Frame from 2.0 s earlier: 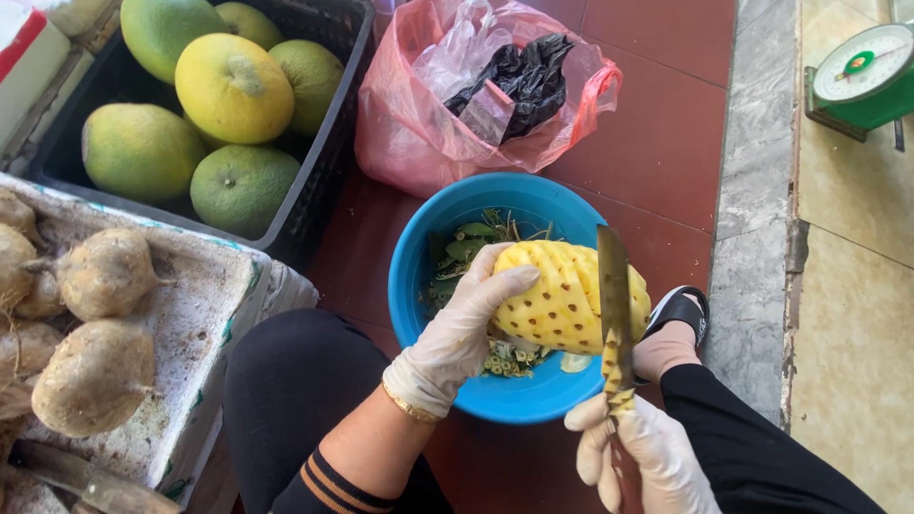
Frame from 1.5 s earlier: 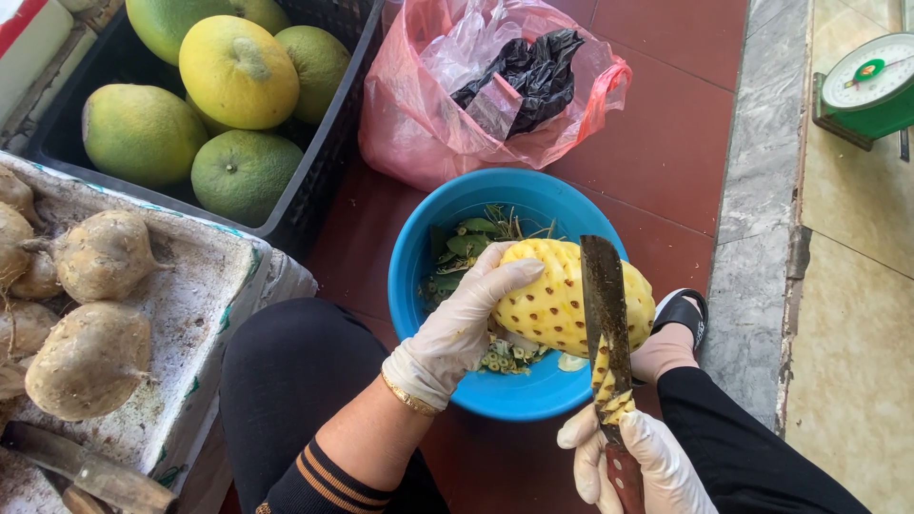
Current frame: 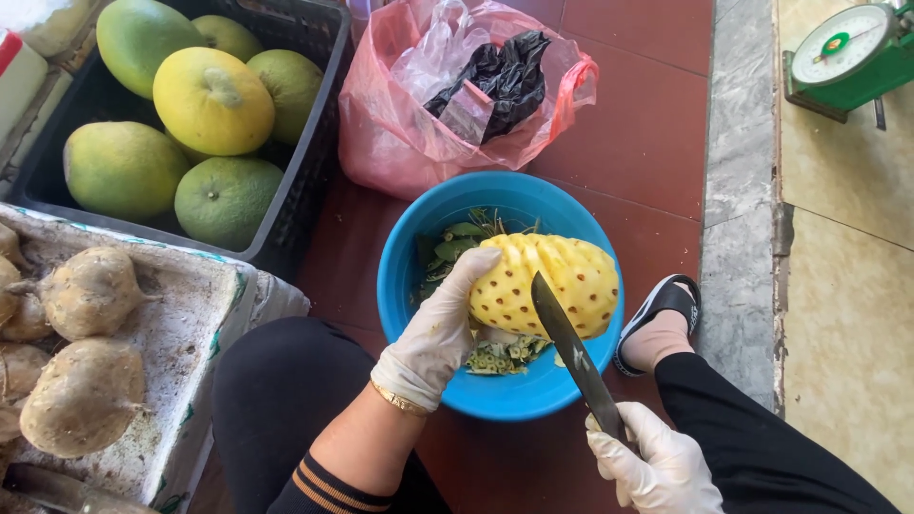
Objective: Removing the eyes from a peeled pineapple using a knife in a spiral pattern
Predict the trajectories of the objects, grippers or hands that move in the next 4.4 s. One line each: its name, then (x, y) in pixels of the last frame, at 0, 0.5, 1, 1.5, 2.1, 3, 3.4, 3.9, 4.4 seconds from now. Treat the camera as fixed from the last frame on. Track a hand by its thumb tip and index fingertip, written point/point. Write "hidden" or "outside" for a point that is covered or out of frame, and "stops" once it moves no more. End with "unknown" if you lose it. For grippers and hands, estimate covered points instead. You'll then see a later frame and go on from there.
peeled pineapple: (544, 286) (546, 293) (554, 300) (544, 299) (550, 313) (544, 303) (537, 282) (531, 276) (523, 269)
knife with reddish handle: (581, 370) (584, 373) (570, 342) (628, 375) (593, 350) (602, 358) (613, 363) (584, 368) (629, 356)
left hand: (491, 250)/(509, 249) (492, 252)/(517, 251) (502, 263)/(521, 256) (490, 249)/(515, 260) (514, 270)/(528, 269) (509, 271)/(517, 254) (499, 264)/(501, 237) (489, 257)/(489, 231) (477, 251)/(477, 227)
right hand: (594, 433)/(591, 432) (598, 435)/(603, 443) (576, 397)/(573, 413) (657, 429)/(603, 452) (610, 377)/(634, 314) (625, 388)/(568, 429) (630, 432)/(596, 446) (606, 438)/(584, 446) (645, 419)/(607, 418)

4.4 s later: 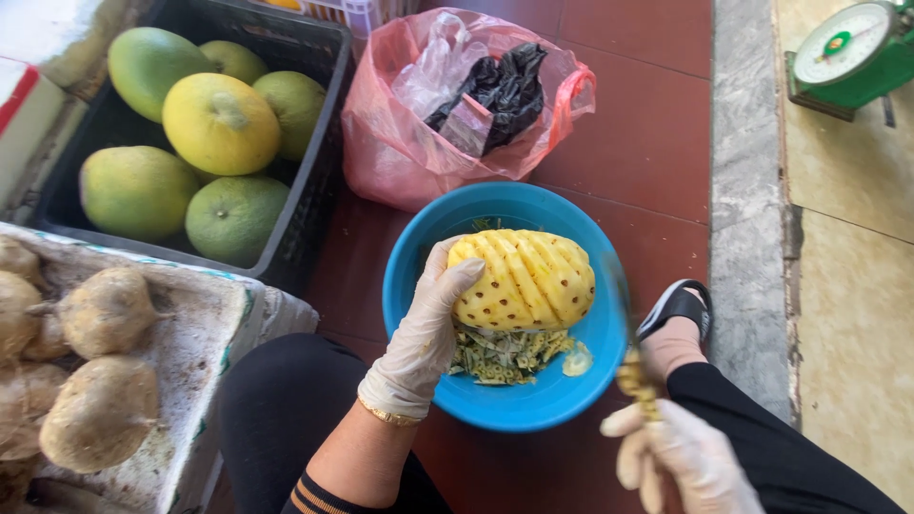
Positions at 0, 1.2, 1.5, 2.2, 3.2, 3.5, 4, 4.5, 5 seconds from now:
peeled pineapple: (521, 280) (516, 269) (520, 275) (529, 290) (536, 303) (521, 279) (494, 254) (515, 283) (521, 295)
knife with reddish handle: (633, 364) (578, 377) (572, 378) (612, 374) (592, 347) (609, 374) (625, 406) (574, 385) (559, 378)
left hand: (474, 264)/(476, 239) (468, 239)/(493, 218) (474, 251)/(488, 216) (485, 256)/(503, 235) (500, 273)/(512, 250) (480, 254)/(488, 230) (448, 236)/(453, 215) (471, 238)/(505, 235) (476, 256)/(504, 241)
right hand: (650, 429)/(612, 428) (599, 435)/(587, 438) (589, 431)/(576, 442) (643, 425)/(591, 442) (617, 375)/(558, 417) (625, 433)/(590, 449) (636, 449)/(597, 453) (590, 435)/(578, 439) (590, 445)/(568, 460)

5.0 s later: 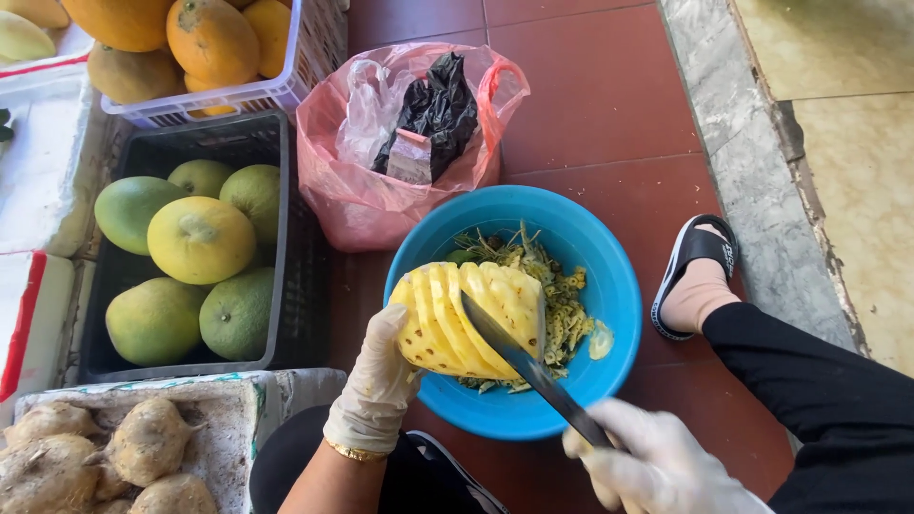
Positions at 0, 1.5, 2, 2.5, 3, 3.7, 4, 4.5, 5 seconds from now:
peeled pineapple: (467, 320) (475, 312) (472, 315) (476, 319) (484, 333) (490, 341) (478, 322) (445, 293) (442, 297)
knife with reddish handle: (541, 383) (584, 400) (570, 392) (555, 380) (592, 380) (573, 372) (579, 347) (581, 348) (697, 432)
left hand: (402, 303)/(442, 270) (411, 282)/(467, 286) (408, 286)/(469, 288) (410, 288)/(462, 285) (421, 287)/(480, 305) (430, 288)/(487, 306) (416, 287)/(452, 292) (391, 269)/(418, 273) (387, 269)/(421, 276)
right hand: (581, 445)/(574, 461) (612, 449)/(616, 440) (599, 443)/(613, 445) (598, 450)/(586, 451) (643, 434)/(600, 479) (619, 422)/(584, 476) (624, 385)/(587, 436) (595, 373)/(589, 332) (717, 456)/(700, 423)

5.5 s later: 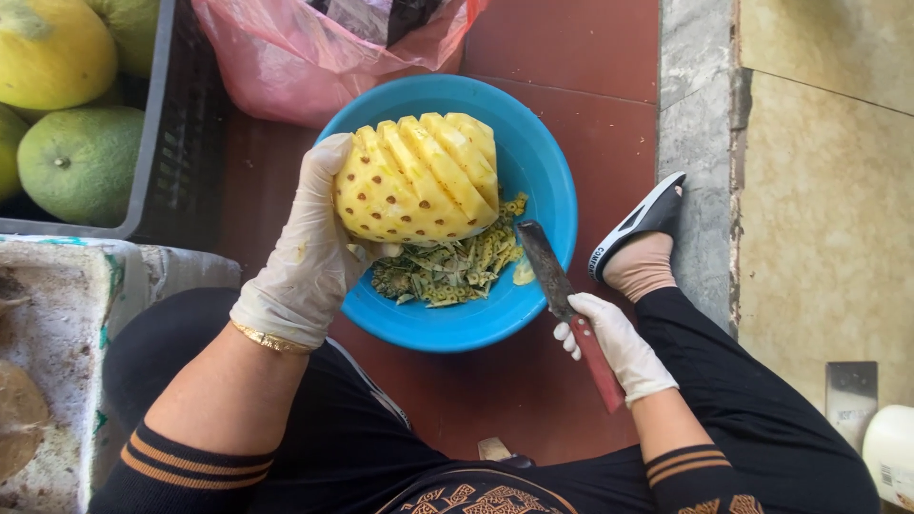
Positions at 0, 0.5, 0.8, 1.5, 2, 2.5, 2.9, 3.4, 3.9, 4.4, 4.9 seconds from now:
peeled pineapple: (417, 177) (423, 186) (407, 197) (419, 213) (520, 228) (607, 220) (652, 243) (603, 277) (522, 242) (489, 226) (481, 222)
knife with reddish handle: (568, 310) (657, 372) (649, 324) (581, 217) (573, 193) (609, 231) (662, 248) (683, 242) (721, 279) (524, 311) (524, 317)
left hand: (361, 125)/(383, 153) (338, 145)/(391, 151) (311, 157)/(375, 162) (353, 168)/(396, 187) (428, 155)/(454, 174) (572, 114)/(577, 90) (519, 170)/(492, 124) (539, 294)/(540, 168) (431, 248)/(463, 173) (415, 247)/(423, 166) (410, 248)/(411, 161)
right hand: (569, 299)/(560, 304) (658, 364)/(648, 350) (641, 347)/(637, 302) (556, 251)/(530, 238) (567, 214)/(537, 218) (584, 259)/(555, 259) (678, 258)/(627, 261) (727, 297)/(637, 276) (711, 321)/(652, 262) (547, 366)/(537, 340) (546, 377)/(542, 337)

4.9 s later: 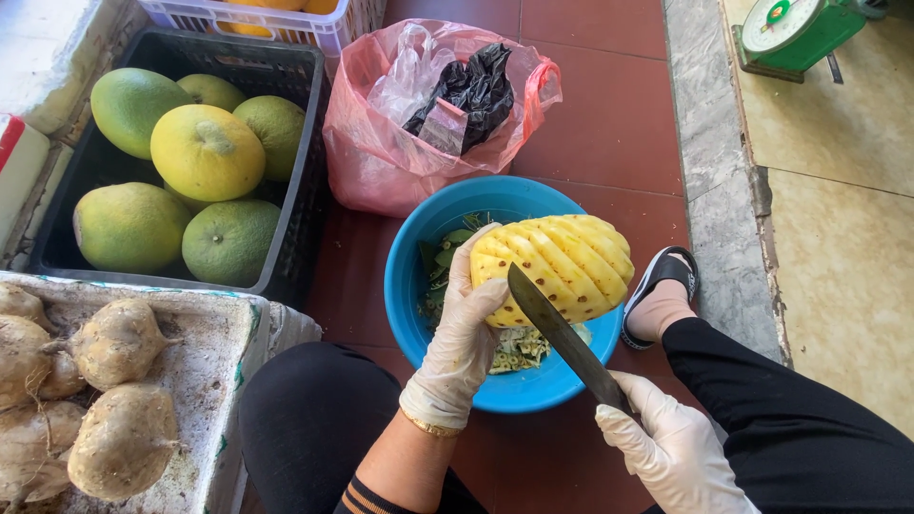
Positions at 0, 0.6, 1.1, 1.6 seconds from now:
knife with reddish handle: (581, 360) (571, 357) (559, 333) (599, 362)
left hand: (503, 284)/(495, 229) (510, 297)/(500, 232) (529, 314)/(508, 234) (505, 288)/(504, 234)
right hand: (605, 410)/(597, 380) (588, 403)/(581, 402) (584, 389)/(562, 382) (626, 385)/(561, 416)

